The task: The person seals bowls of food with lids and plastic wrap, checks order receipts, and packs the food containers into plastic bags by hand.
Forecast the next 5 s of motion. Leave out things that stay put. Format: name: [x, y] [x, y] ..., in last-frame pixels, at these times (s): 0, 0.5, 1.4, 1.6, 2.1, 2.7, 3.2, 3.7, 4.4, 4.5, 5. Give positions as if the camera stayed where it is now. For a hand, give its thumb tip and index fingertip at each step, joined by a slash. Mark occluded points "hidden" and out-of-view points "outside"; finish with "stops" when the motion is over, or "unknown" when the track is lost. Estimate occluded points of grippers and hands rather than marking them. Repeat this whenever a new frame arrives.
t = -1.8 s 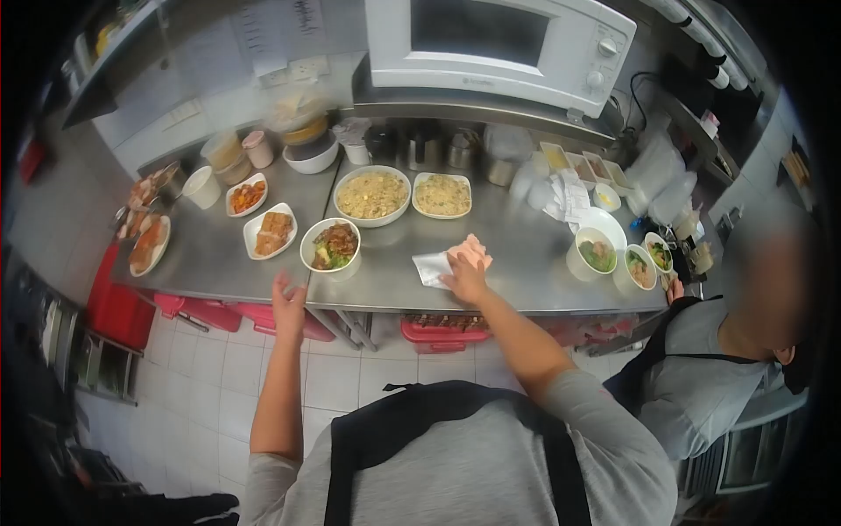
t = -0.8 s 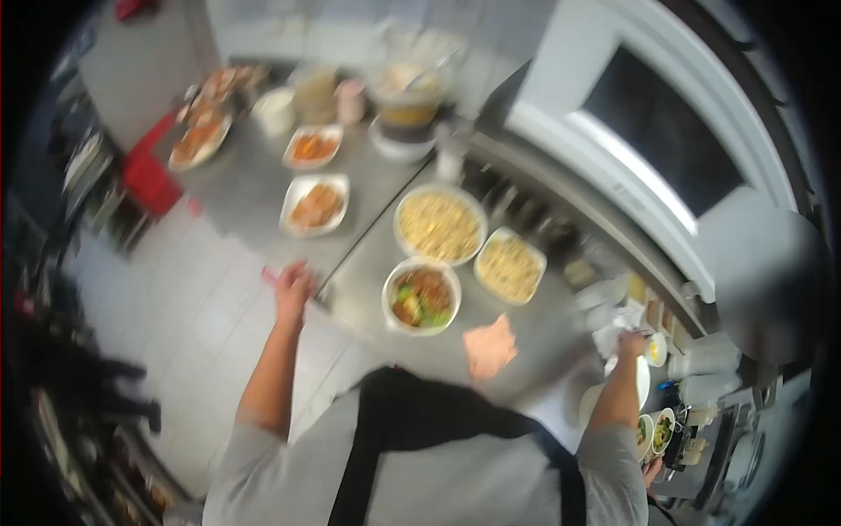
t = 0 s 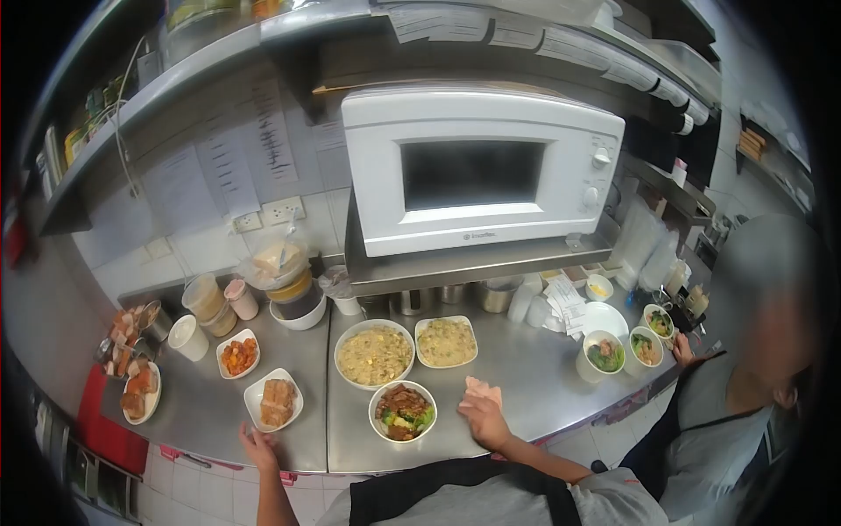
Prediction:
left hand: [254, 428]/[245, 422] [230, 413]/[211, 406] [408, 42]/[421, 9] [412, 46]/[417, 11] [419, 40]/[417, 30] [389, 33]/[392, 22] [387, 27]/[389, 20] [377, 28]/[380, 23] [370, 27]/[367, 25] [372, 29]/[369, 26] [368, 23]/[358, 17]
right hand: [470, 419]/[461, 411] [528, 292]/[528, 271] [461, 52]/[469, 15] [456, 55]/[465, 17] [602, 99]/[602, 84] [595, 97]/[604, 75] [610, 100]/[627, 85] [629, 123]/[636, 93] [633, 106]/[641, 77] [609, 90]/[614, 63] [663, 129]/[664, 100]

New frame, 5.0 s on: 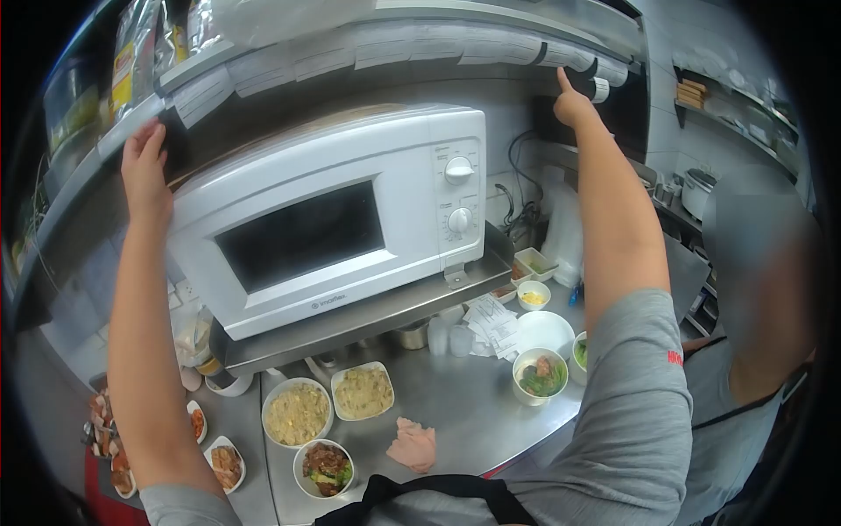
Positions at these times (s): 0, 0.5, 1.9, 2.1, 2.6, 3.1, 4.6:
white square dish of sliced pork: [225, 466] [225, 466] [225, 466] [225, 466] [225, 466] [240, 471] [301, 478]
small white dish of orange food: [196, 422] [196, 422] [196, 422] [196, 422] [196, 422] [196, 422] [214, 461]
left hand: [157, 126]/[156, 118] [95, 251]/[82, 229] [240, 521]/[225, 517] [244, 522]/[230, 518] [211, 497]/[212, 500] [230, 487]/[226, 480] [223, 480]/[225, 475]
right hand: [563, 103]/[559, 69] [556, 106]/[550, 68] [417, 412]/[408, 394] [403, 412]/[393, 395] [382, 480]/[370, 467] [366, 471]/[369, 456] [423, 452]/[428, 444]

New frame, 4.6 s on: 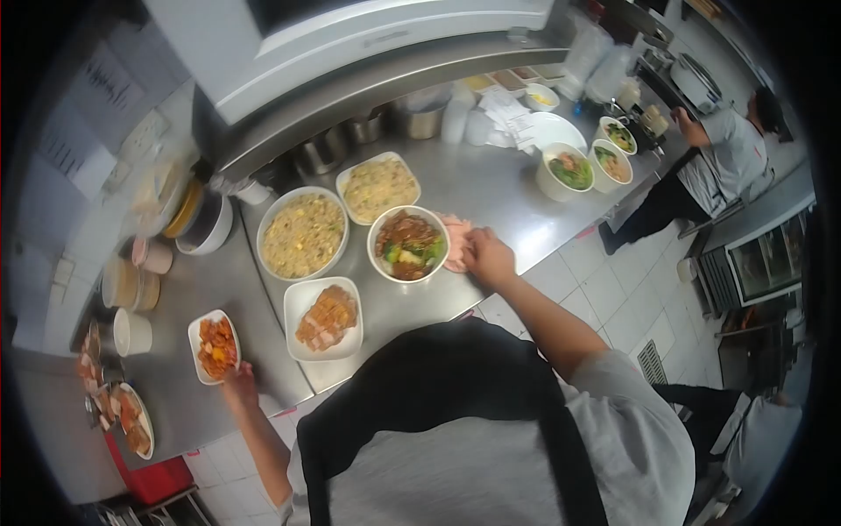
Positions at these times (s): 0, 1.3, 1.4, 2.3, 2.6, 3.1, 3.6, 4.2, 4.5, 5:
clear round plastic lid: hidden hidden hidden hidden hidden hidden [561, 154] [599, 175] [606, 172] [604, 167]
stack of clear plastic lids: hidden hidden hidden hidden hidden hidden [515, 227] [475, 238] stops
left hand: [232, 365]/[231, 358] [451, 234]/[442, 218] [450, 227]/[445, 207] [689, 413]/[703, 410] [679, 448]/[688, 453] [710, 301]/[728, 288] [554, 223]/[528, 214] [592, 171]/[578, 152] [597, 167]/[584, 146] [594, 172]/[586, 157]
right hand: [468, 249]/[472, 239] [711, 33]/[706, 19] unknown

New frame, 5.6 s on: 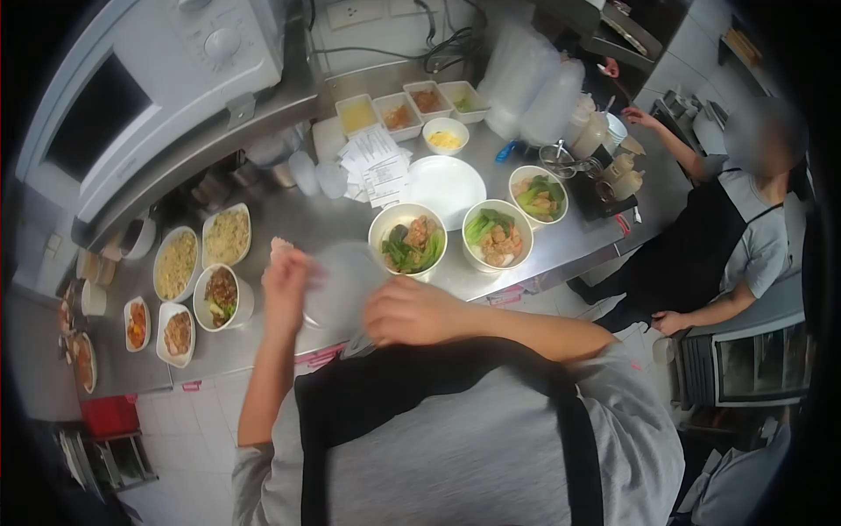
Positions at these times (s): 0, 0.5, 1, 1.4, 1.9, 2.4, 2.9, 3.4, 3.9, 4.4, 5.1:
clear round plastic lid: [336, 285] [411, 238] [410, 237] [388, 245] [377, 240] stops
clear round plastic lid: [364, 292] [498, 235] [497, 231] [497, 231] [491, 232] [483, 249] [491, 242] [480, 244] stops
stack of clear plastic lids: [317, 295] [317, 295] [317, 295] [317, 295] [317, 295] [317, 295] [317, 295] [338, 292] [321, 305] [322, 300] [338, 307]
left hand: [304, 259]/[308, 263] [399, 201]/[389, 190] [424, 269]/[398, 211] [411, 277]/[386, 214] [429, 236]/[409, 172] [492, 280]/[487, 212] [497, 266]/[493, 207] [301, 307]/[292, 308] [268, 325]/[254, 303] [279, 309]/[274, 283] [291, 316]/[287, 294]
right hand: [383, 337]/[382, 335] [492, 199]/[495, 195] [429, 216]/[425, 204] [409, 220]/[402, 211] [477, 193]/[472, 177] [515, 236]/[513, 220] [506, 230]/[503, 207] [371, 274]/[357, 253] [292, 291]/[274, 270] [287, 280]/[275, 258] [308, 290]/[306, 286]

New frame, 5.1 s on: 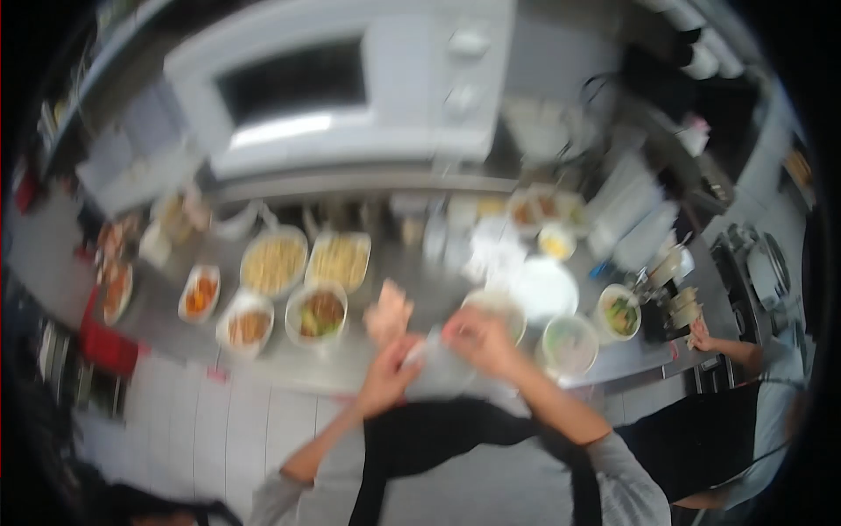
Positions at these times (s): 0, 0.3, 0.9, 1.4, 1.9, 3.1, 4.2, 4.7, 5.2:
stack of clear plastic lids: [440, 364] [422, 380] [418, 388] [426, 373] [422, 376] [407, 376] hidden hidden hidden
left hand: [421, 359]/[422, 339] [412, 355]/[415, 356] [411, 373]/[411, 366] [413, 352]/[416, 345] [417, 360]/[420, 352] [401, 361]/[401, 356] unknown
right hand: [449, 342]/[449, 338] [427, 363]/[427, 359] [424, 385]/[423, 377] [423, 356]/[424, 351] [426, 370]/[425, 361] [423, 377]/[421, 370] [605, 351]/[613, 335] unknown

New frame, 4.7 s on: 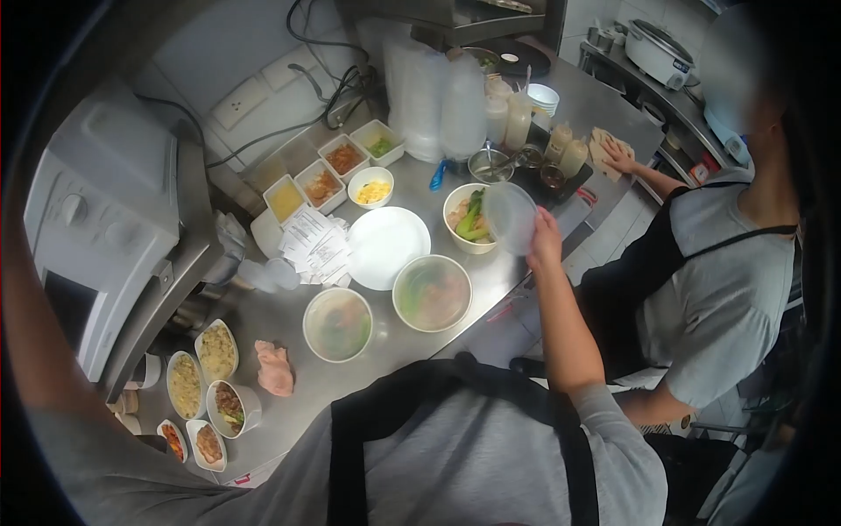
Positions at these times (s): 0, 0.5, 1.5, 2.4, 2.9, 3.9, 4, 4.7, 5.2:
empty round white plate: [388, 247] [388, 247] [388, 247] [388, 247] [388, 247] [387, 243] [385, 244] [300, 324] [148, 448]

